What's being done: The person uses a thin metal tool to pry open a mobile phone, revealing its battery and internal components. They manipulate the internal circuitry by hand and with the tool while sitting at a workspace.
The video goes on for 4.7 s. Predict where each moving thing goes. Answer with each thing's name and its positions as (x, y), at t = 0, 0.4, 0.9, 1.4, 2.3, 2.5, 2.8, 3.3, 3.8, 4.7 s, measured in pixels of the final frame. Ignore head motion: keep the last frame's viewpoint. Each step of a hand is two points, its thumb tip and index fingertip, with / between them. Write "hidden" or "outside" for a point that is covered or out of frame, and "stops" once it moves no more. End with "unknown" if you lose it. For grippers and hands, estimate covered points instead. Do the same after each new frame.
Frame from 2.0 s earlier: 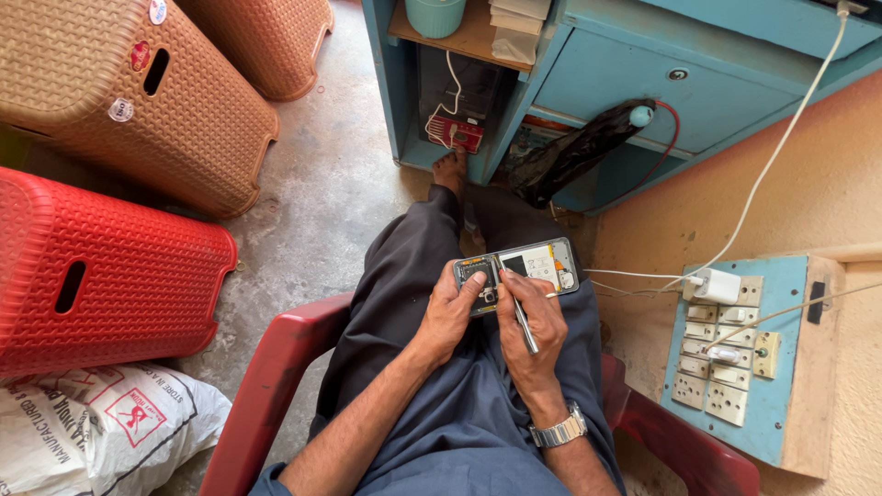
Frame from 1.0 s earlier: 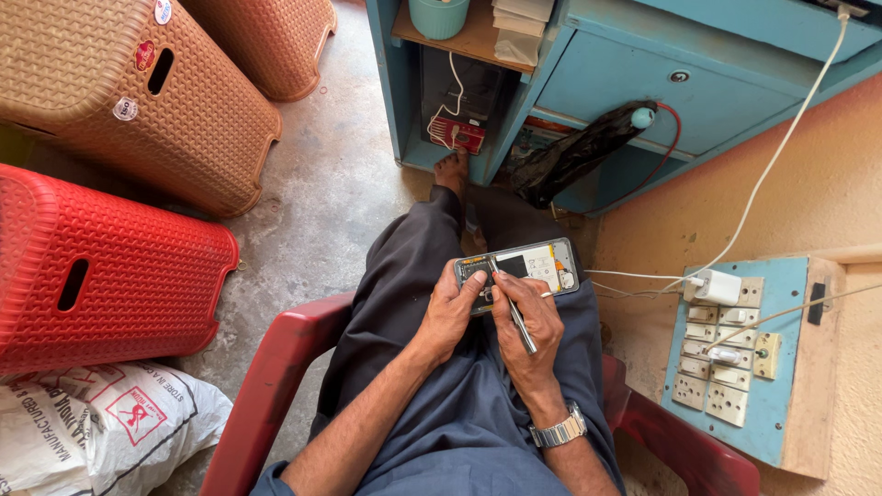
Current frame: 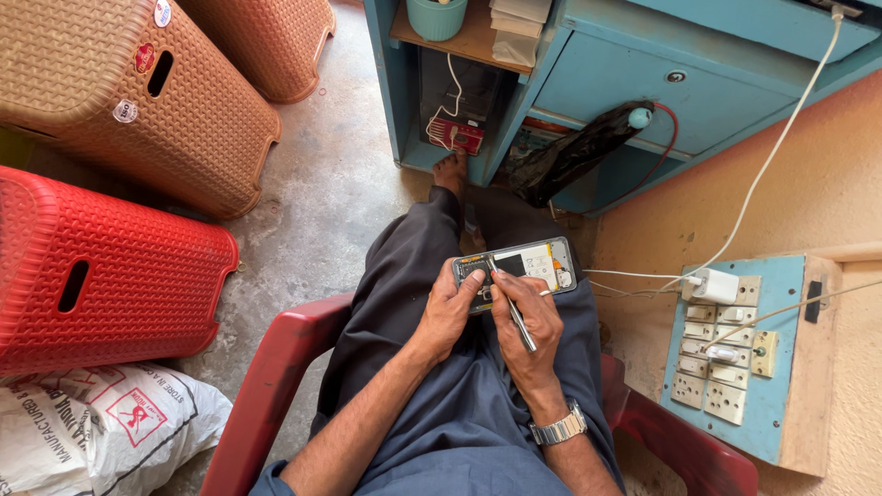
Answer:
opened smartphone with exposed battery: (515, 276) (516, 276) (515, 275) (514, 275) (513, 275) (513, 274) (515, 274) (509, 297) (514, 386) (528, 442)
thin metal tweezers: (514, 313) (517, 314) (515, 314) (518, 313) (518, 312) (520, 308) (533, 306) (568, 318) (566, 403) (553, 444)
left hand: (478, 271)/(481, 271) (479, 271)/(482, 271) (479, 271)/(480, 269) (477, 272)/(480, 270) (477, 271)/(478, 269) (477, 271)/(479, 268) (479, 271)/(479, 268) (466, 293)/(464, 277) (515, 350)/(513, 355) (498, 427)/(501, 421)
right hand: (494, 291)/(497, 275) (498, 287)/(500, 272) (495, 289)/(498, 276) (500, 285)/(502, 270) (497, 288)/(502, 273) (502, 284)/(504, 269) (515, 279)/(519, 266) (542, 294)/(539, 281) (544, 383)/(541, 368) (546, 433)/(543, 423)

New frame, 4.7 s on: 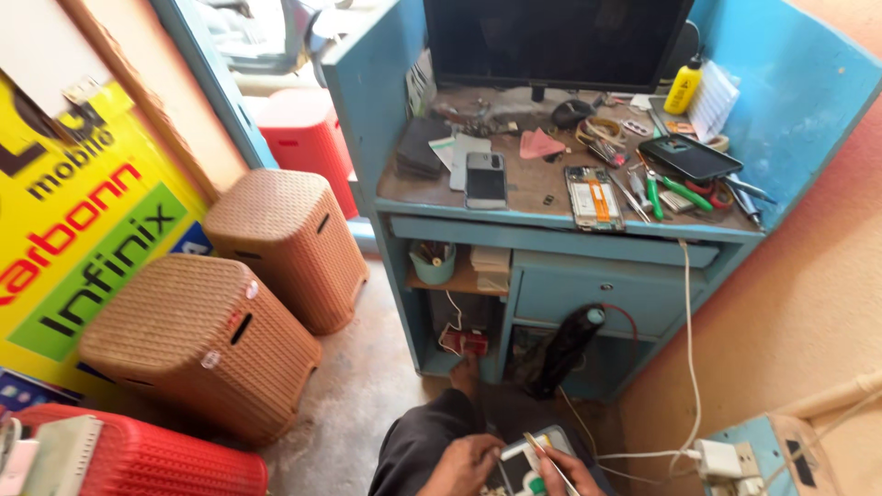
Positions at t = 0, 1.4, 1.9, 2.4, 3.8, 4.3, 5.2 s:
opened smartphone with exposed battery: (529, 466) (538, 306) (548, 301) (542, 301) (538, 302) stops
thin metal tweezers: (554, 467) (539, 340) (528, 344) (522, 346) (531, 341) (512, 346) (532, 340)
left hand: (498, 450)/(501, 445) (501, 308)/(511, 295) (505, 306)/(513, 298) (499, 312)/(507, 303) (497, 310)/(503, 300) (497, 313)/(502, 303) (499, 306)/(505, 294)
right hand: (547, 456)/(544, 445) (519, 318)/(522, 300) (509, 319)/(512, 305) (507, 320)/(508, 308) (513, 315)/(516, 300) (493, 324)/(493, 308) (513, 318)/(516, 302)

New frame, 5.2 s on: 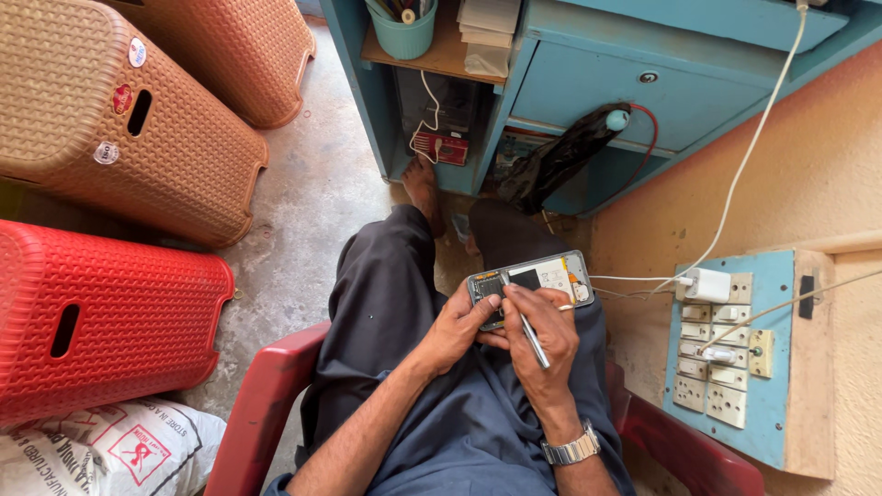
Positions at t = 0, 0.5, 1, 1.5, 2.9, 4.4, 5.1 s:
opened smartphone with exposed battery: (529, 289) (528, 290) (528, 290) (530, 290) (539, 300) (543, 268) (539, 280)
thin metal tweezers: (528, 328) (530, 327) (528, 329) (532, 326) (557, 330) (547, 304) (528, 323)
left hand: (494, 295)/(500, 282) (492, 293)/(499, 282) (493, 293)/(500, 280) (493, 295)/(499, 283) (496, 283)/(496, 272) (498, 273)/(505, 259) (497, 289)/(503, 274)
right hand: (508, 306)/(510, 290) (510, 304)/(514, 288) (508, 305)/(511, 289) (510, 302)/(513, 288) (536, 306)/(540, 290) (526, 281)/(531, 264) (505, 301)/(506, 288)

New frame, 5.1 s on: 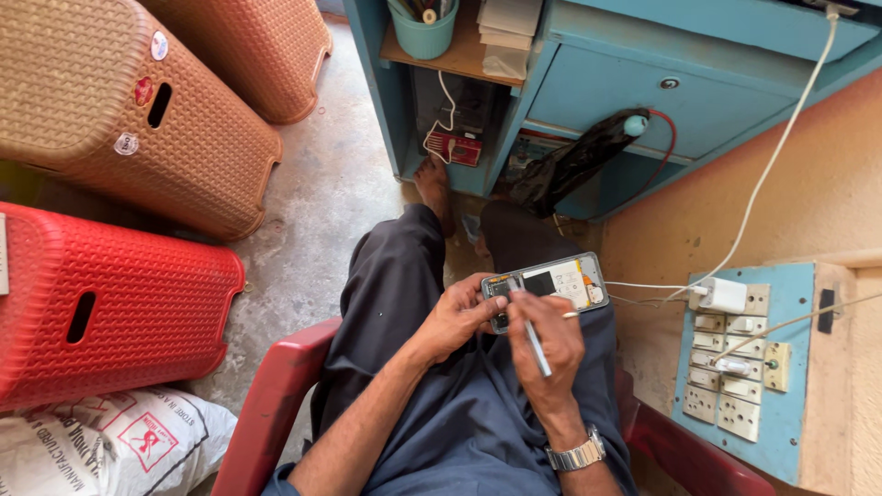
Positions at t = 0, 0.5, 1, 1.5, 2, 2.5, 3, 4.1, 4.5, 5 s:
opened smartphone with exposed battery: (543, 291) (543, 294) (538, 298) (540, 297) (540, 295) (539, 295) (542, 295) (541, 292) (542, 297) (538, 322)
thin metal tweezers: (531, 333) (520, 337) (605, 317) (555, 330) (544, 333) (534, 334) (538, 331) (530, 328) (540, 329) (585, 318)
left hand: (502, 299)/(507, 284) (499, 303)/(506, 287) (499, 303)/(507, 287) (498, 300)/(506, 288) (497, 303)/(504, 288) (496, 303)/(504, 287) (500, 301)/(508, 285) (498, 301)/(506, 283) (499, 304)/(509, 281) (524, 283)/(531, 255)
right hand: (508, 311)/(510, 299) (498, 317)/(497, 307) (590, 289)/(594, 276) (536, 306)/(541, 291) (527, 306)/(531, 291) (514, 305)/(516, 294) (516, 301)/(521, 291) (509, 305)/(511, 292) (511, 315)/(508, 304) (563, 296)/(559, 277)

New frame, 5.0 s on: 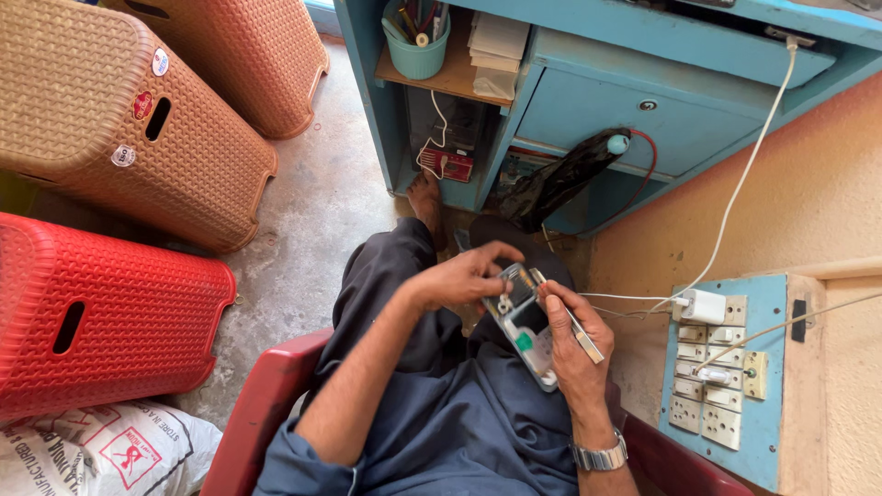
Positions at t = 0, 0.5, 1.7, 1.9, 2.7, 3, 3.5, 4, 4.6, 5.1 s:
opened smartphone with exposed battery: (526, 327) (523, 331) (521, 331) (522, 330) (522, 325) (521, 324) (502, 333) (492, 321) stops
thin metal tweezers: (572, 322) (563, 322) (554, 325) (535, 325) (535, 321) (537, 320) (556, 320) stops
left hand: (513, 289)/(520, 261) (520, 304)/(515, 273) (520, 305)/(514, 272) (517, 305)/(505, 262) (514, 308)/(510, 267) (512, 310)/(510, 261) (514, 326)/(503, 268) (480, 322)/(495, 287) stops
right hand: (550, 301)/(547, 282) (544, 297)/(548, 280) (537, 299)/(542, 283) (515, 306)/(517, 290) (511, 304)/(515, 285) (514, 306)/(513, 287) (537, 299)/(537, 284) stops

